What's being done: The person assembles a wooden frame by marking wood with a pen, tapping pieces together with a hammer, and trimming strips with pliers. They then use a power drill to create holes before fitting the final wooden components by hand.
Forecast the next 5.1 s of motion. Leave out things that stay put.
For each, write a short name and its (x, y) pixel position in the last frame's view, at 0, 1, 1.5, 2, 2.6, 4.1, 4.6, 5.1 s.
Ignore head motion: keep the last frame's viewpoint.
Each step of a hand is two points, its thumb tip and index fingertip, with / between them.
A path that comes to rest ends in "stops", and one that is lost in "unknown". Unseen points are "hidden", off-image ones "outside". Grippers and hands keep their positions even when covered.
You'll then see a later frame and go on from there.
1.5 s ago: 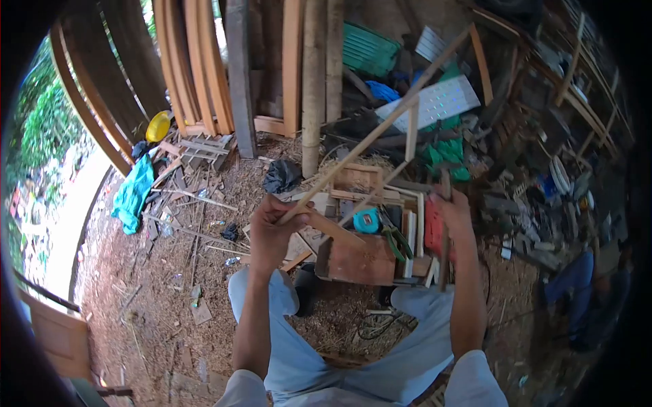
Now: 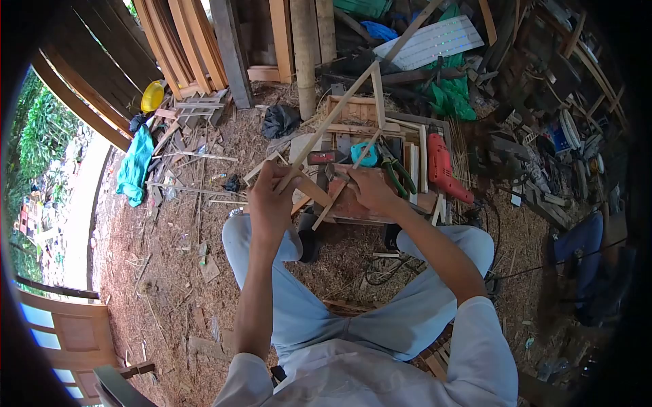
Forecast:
thin wooden strip frame: (331, 120) (342, 127) (347, 126) (321, 107) (300, 117) (293, 92) (295, 91) (298, 90)
wooden-handled hammer: (365, 183) (368, 190) (367, 185) (326, 192) (315, 202) (297, 145) (300, 146) (302, 146)
left hand: (298, 177)/(286, 174) (303, 188)/(293, 187) (310, 192)/(302, 184) (279, 183)/(279, 176) (265, 182)/(263, 177) (248, 121)/(248, 124) (252, 124)/(246, 124) (254, 126)/(248, 126)
right hand: (352, 183)/(346, 168) (355, 187)/(349, 175) (353, 184)/(352, 175) (310, 189)/(308, 185) (302, 205)/(305, 195) (288, 145)/(288, 150) (291, 145)/(292, 148) (291, 145)/(292, 146)

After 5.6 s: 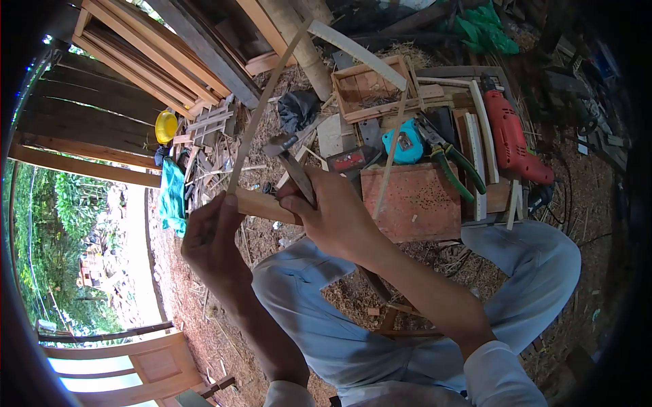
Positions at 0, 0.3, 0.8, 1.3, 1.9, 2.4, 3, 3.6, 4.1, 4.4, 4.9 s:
thin wooden strip frame: (265, 98) (294, 109) (321, 132) (324, 121) (327, 169) (319, 191) (309, 206) (294, 206) (283, 178) (288, 166) (304, 149)
wooden-handled hammer: (308, 190) (347, 217) (373, 239) (371, 232) (393, 273) (365, 263) (338, 246) (323, 246) (322, 243) (320, 243) (321, 214)
left hand: (226, 198)/(222, 192) (271, 236)/(262, 229) (301, 261)/(292, 258) (301, 253)/(292, 249) (322, 260)/(298, 261) (334, 259)/(296, 262) (338, 260)/(314, 262) (335, 259)/(310, 265) (328, 265)/(307, 268) (326, 263)/(305, 264) (329, 259)/(310, 257)
right hand: (286, 197)/(291, 197) (320, 221)/(320, 218) (338, 232)/(338, 230) (335, 226)/(337, 226) (347, 271)/(343, 251) (327, 270)/(333, 250) (324, 271)/(336, 231) (315, 268)/(324, 235) (316, 264)/(323, 234) (310, 257)/(314, 226) (321, 260)/(335, 226)

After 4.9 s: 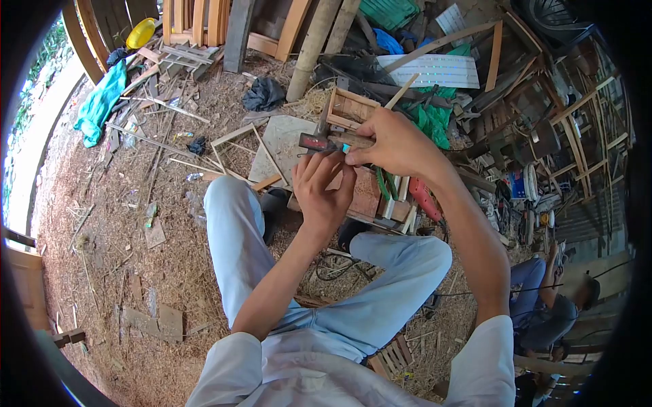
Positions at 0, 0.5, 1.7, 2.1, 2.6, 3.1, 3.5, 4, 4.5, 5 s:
thin wooden strip frame: (390, 105) (392, 105) (374, 131) (385, 117) (389, 112) (391, 112) (388, 119) (395, 111) (387, 121) (386, 120)
wooden-handled hammer: (369, 133) (373, 131) (408, 160) (394, 176) (397, 170) (396, 170) (391, 171) (396, 166) (388, 173) (388, 170)
right hand: (355, 155)/(363, 146) (357, 147)/(362, 154) (410, 160)/(409, 159) (398, 172)/(399, 176) (402, 168)/(403, 168) (396, 173)/(399, 171) (395, 176)/(396, 172) (398, 172)/(400, 169) (391, 179)/(396, 176) (390, 176)/(394, 172)

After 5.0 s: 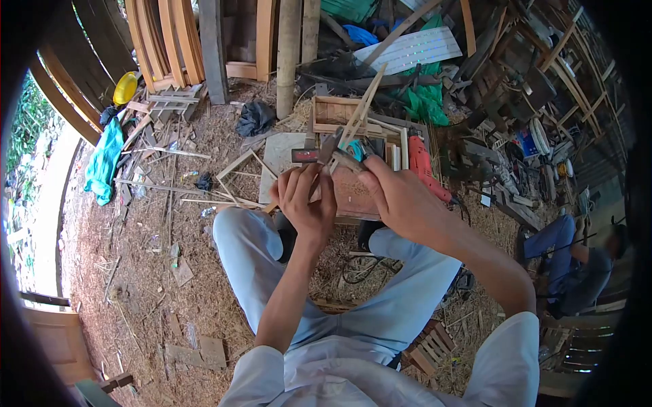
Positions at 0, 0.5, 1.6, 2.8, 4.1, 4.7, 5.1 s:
left hand: (323, 171)/(318, 164) (321, 172)/(318, 164) (318, 164)/(315, 158) (329, 172)/(324, 175) (325, 169)/(324, 171) stops

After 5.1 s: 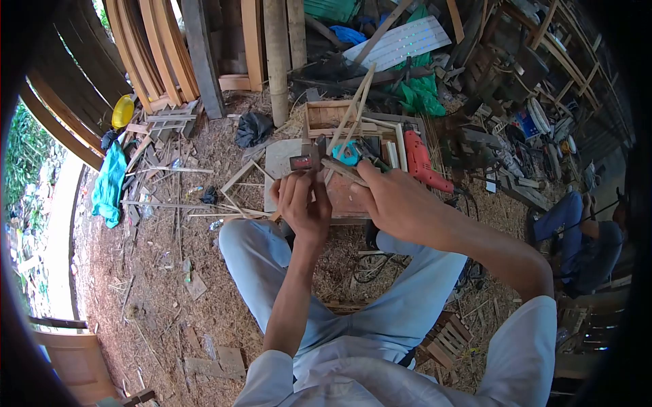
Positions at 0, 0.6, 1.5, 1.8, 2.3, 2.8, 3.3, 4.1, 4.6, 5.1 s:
left hand: (317, 170)/(313, 176) (318, 173)/(316, 174) (318, 177)/(304, 168) (318, 177)/(302, 168) (322, 178)/(302, 165) (319, 175)/(300, 171) (320, 176)/(302, 173) (321, 176)/(303, 176) (319, 175)/(301, 172) (323, 179)/(306, 177)

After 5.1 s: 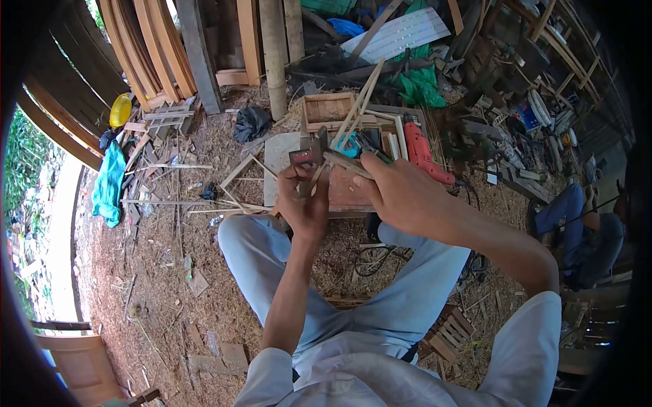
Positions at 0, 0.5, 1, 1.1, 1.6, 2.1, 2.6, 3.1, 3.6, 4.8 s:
thin wooden strip frame: (348, 119) (347, 119) (348, 115) (348, 116) (347, 116) (346, 115) (317, 99) (305, 100) (284, 96) (306, 92)
wooden-handled hammer: (362, 172) (357, 177) (358, 164) (358, 176) (355, 178) (352, 169) (388, 177) (319, 160) (296, 143) (317, 139)
left hand: (322, 172)/(305, 171) (322, 173)/(304, 172) (320, 169)/(303, 171) (316, 173)/(301, 170) (318, 173)/(301, 175) (316, 172)/(302, 173) (295, 161)/(288, 149) (274, 164)/(273, 149) (259, 139)/(252, 129) (280, 139)/(270, 127)
right hand: (363, 182)/(375, 173) (356, 183)/(366, 174) (356, 177)/(367, 167) (357, 183)/(365, 168) (355, 185)/(359, 167) (352, 179)/(360, 167) (373, 172)/(383, 163) (301, 162)/(299, 158) (275, 143)/(274, 144) (293, 141)/(292, 141)

